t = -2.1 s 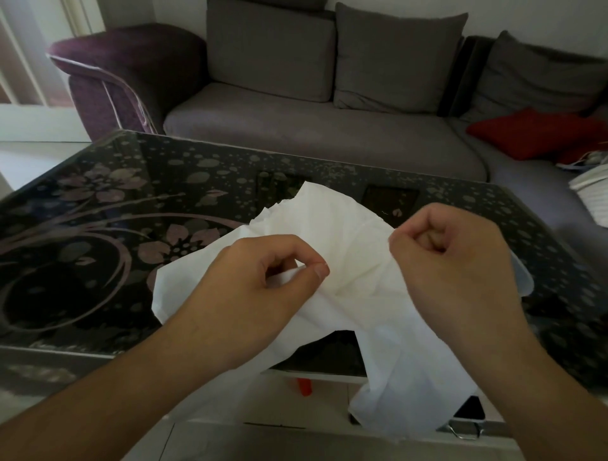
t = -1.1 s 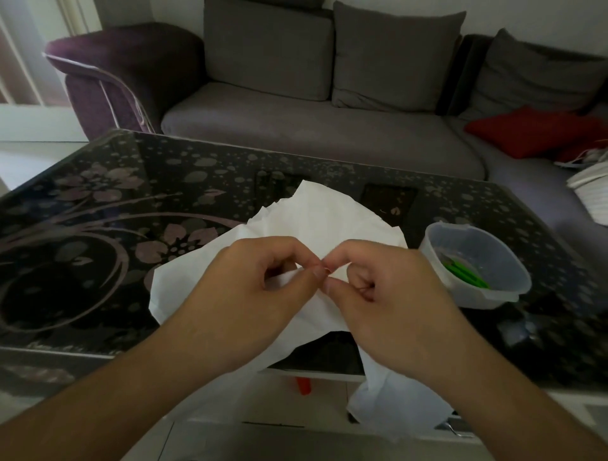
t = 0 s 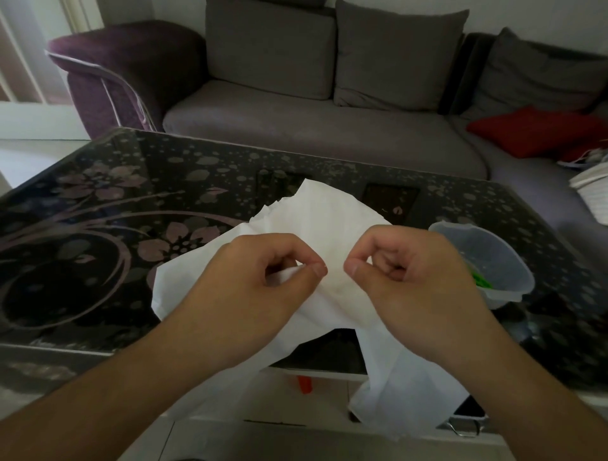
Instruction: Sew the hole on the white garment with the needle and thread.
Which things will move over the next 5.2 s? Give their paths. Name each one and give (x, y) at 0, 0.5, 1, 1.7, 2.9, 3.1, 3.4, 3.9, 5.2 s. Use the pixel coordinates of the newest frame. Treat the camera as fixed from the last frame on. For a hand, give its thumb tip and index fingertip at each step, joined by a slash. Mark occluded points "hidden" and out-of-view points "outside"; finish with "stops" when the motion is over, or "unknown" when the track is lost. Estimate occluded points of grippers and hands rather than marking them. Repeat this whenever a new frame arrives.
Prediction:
white garment: (329, 302) (324, 301) (323, 295) (321, 291) (324, 304) (325, 305) (325, 307) (327, 303) (321, 307)
sewing needle with thread: hidden (385, 251) (365, 253) (330, 256) (338, 277) (339, 279) (338, 282) (338, 272) (337, 280)
left hand: (322, 266)/(329, 276) (312, 264)/(314, 277) (311, 256)/(321, 271) (311, 253)/(323, 265) (318, 268)/(327, 284) (320, 271)/(327, 289) (322, 273)/(331, 289) (321, 271)/(326, 279) (325, 273)/(330, 288)
right hand: (347, 260)/(355, 277) (362, 248)/(365, 264) (386, 230)/(369, 243) (332, 260)/(332, 263) (342, 278)/(343, 286) (343, 278)/(343, 286) (347, 280)/(342, 287) (341, 280)/(339, 281) (346, 291)/(338, 286)

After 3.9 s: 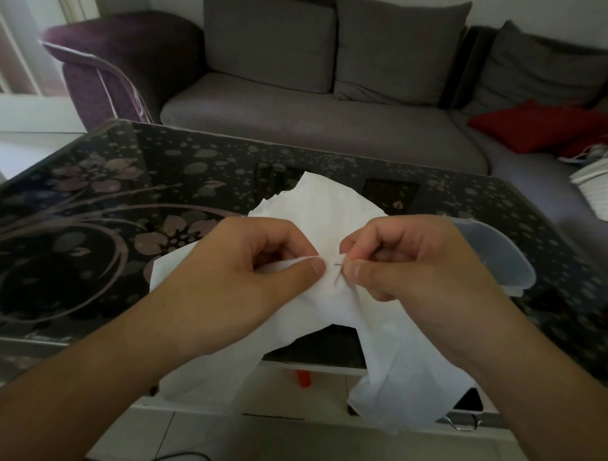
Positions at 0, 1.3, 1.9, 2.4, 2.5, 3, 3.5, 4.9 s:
sewing needle with thread: (339, 264) (339, 273) (337, 266) (335, 263) (333, 261) (323, 263) hidden (393, 221)
left hand: (322, 263)/(327, 272) (326, 266)/(331, 280) (327, 263)/(330, 279) (324, 259)/(335, 270) (326, 261)/(335, 273) (326, 265)/(337, 277) (327, 265)/(334, 279) (333, 267)/(344, 272)
right hand: (343, 273)/(340, 274) (348, 284)/(340, 278) (334, 273)/(326, 268) (342, 266)/(333, 265) (339, 267)/(331, 260) (332, 271)/(328, 252) (327, 261)/(318, 260) (359, 242)/(369, 258)

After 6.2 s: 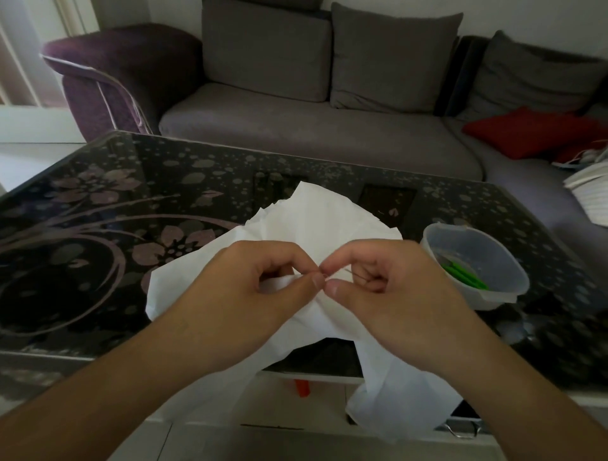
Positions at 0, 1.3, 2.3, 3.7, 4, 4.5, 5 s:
white garment: (323, 311) (325, 308) (323, 308) (322, 302) stops
sewing needle with thread: (356, 275) (388, 268) (407, 253) (382, 250) (355, 244) (328, 269) (329, 269)
left hand: (322, 276)/(329, 288) (318, 275)/(325, 286) (316, 276)/(326, 284) (310, 267)/(320, 275) (310, 263)/(322, 272) (313, 267)/(328, 274) (312, 269)/(327, 274)
right hand: (322, 278)/(320, 277) (350, 262)/(351, 273) (382, 254)/(384, 261) (347, 269)/(347, 250) (356, 255)/(343, 250) (333, 272)/(339, 275) (334, 271)/(341, 276)

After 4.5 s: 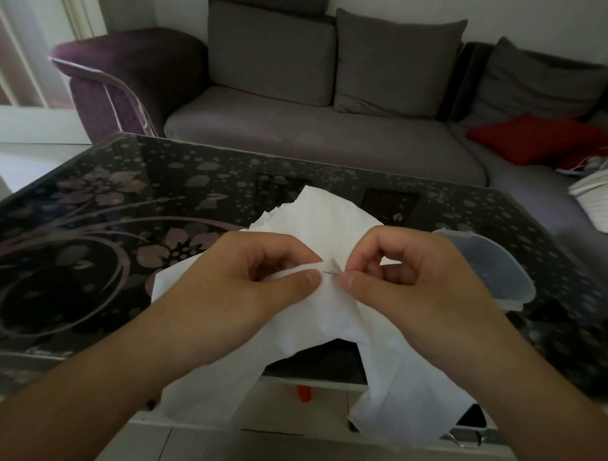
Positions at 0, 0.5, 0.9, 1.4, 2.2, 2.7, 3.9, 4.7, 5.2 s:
sewing needle with thread: (333, 274) (334, 274) (334, 276) (337, 281) (337, 277) (338, 280) (337, 280) (338, 287) (338, 290)
left hand: (318, 273)/(333, 280) (317, 274)/(332, 279) (318, 276)/(333, 282) (321, 280)/(337, 286) (319, 276)/(329, 288) (319, 280)/(329, 291) (319, 275)/(327, 287) (320, 279)/(327, 296) (320, 280)/(328, 298)
right hand: (338, 277)/(344, 281) (339, 276)/(346, 281) (339, 275)/(348, 284) (341, 283)/(345, 294) (344, 283)/(343, 290) (340, 279)/(344, 289) (342, 288)/(351, 290) (343, 294)/(351, 296) (341, 299)/(349, 299)

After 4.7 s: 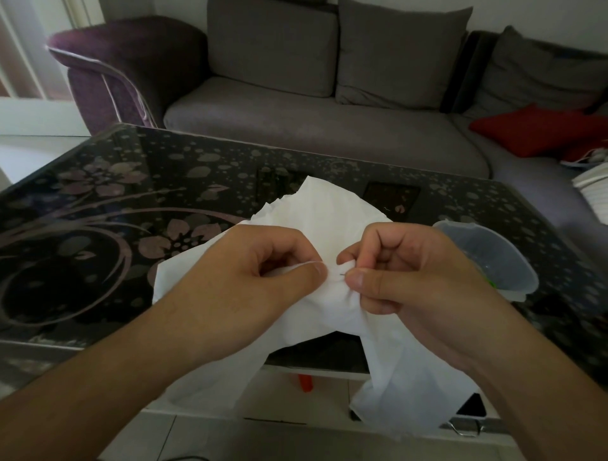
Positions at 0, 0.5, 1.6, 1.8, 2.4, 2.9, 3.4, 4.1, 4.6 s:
sewing needle with thread: (342, 275) (342, 278) (337, 263) (336, 260) (338, 262) (338, 264) (338, 265) (370, 263) (392, 261)
left hand: (323, 267)/(331, 284) (324, 268)/(331, 286) (328, 267)/(336, 283) (321, 257)/(331, 268) (320, 261)/(333, 274) (327, 270)/(339, 282) (325, 268)/(334, 287) (318, 261)/(325, 276) (310, 250)/(316, 261)
right hand: (346, 282)/(355, 284) (344, 287)/(353, 287) (330, 282)/(333, 286) (343, 276)/(334, 272) (344, 269)/(337, 260) (326, 272)/(310, 244) (353, 254)/(339, 255) (382, 223)/(369, 230) (350, 265)/(356, 278)

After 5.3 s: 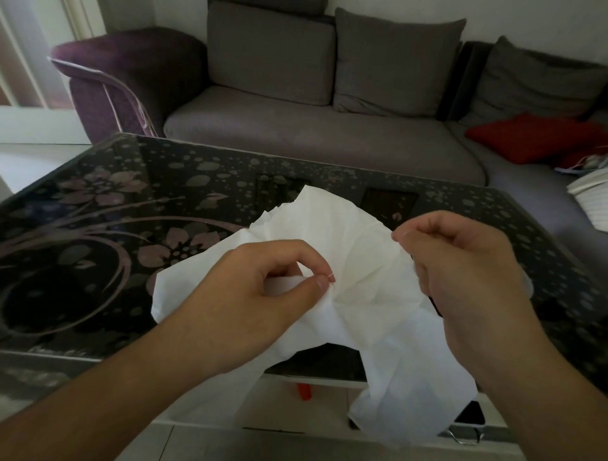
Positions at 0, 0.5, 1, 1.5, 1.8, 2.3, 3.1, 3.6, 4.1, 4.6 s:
white garment: (329, 312) (329, 314) (328, 314) (327, 315) (328, 315) (325, 310) (325, 312) (327, 320) (326, 308) (323, 300)
sewing needle with thread: (380, 272) (376, 273) (372, 275) (368, 277) hidden hidden hidden (363, 286) (375, 257) (342, 252)
left hand: (327, 280)/(338, 287) (328, 279)/(338, 287) (323, 283)/(331, 293) (323, 284)/(330, 294) (322, 282)/(330, 292) (315, 274)/(322, 282) (315, 276)/(323, 285) (323, 281)/(337, 282) (315, 274)/(322, 284) (311, 265)/(324, 277)
right hand: (399, 227)/(392, 227) (331, 274)/(334, 282) (375, 241)/(372, 250) (329, 273)/(331, 284) (351, 261)/(348, 275) (403, 236)/(397, 251) (350, 256)/(346, 234) (315, 293)/(308, 280) (331, 274)/(339, 258) (351, 257)/(335, 261)

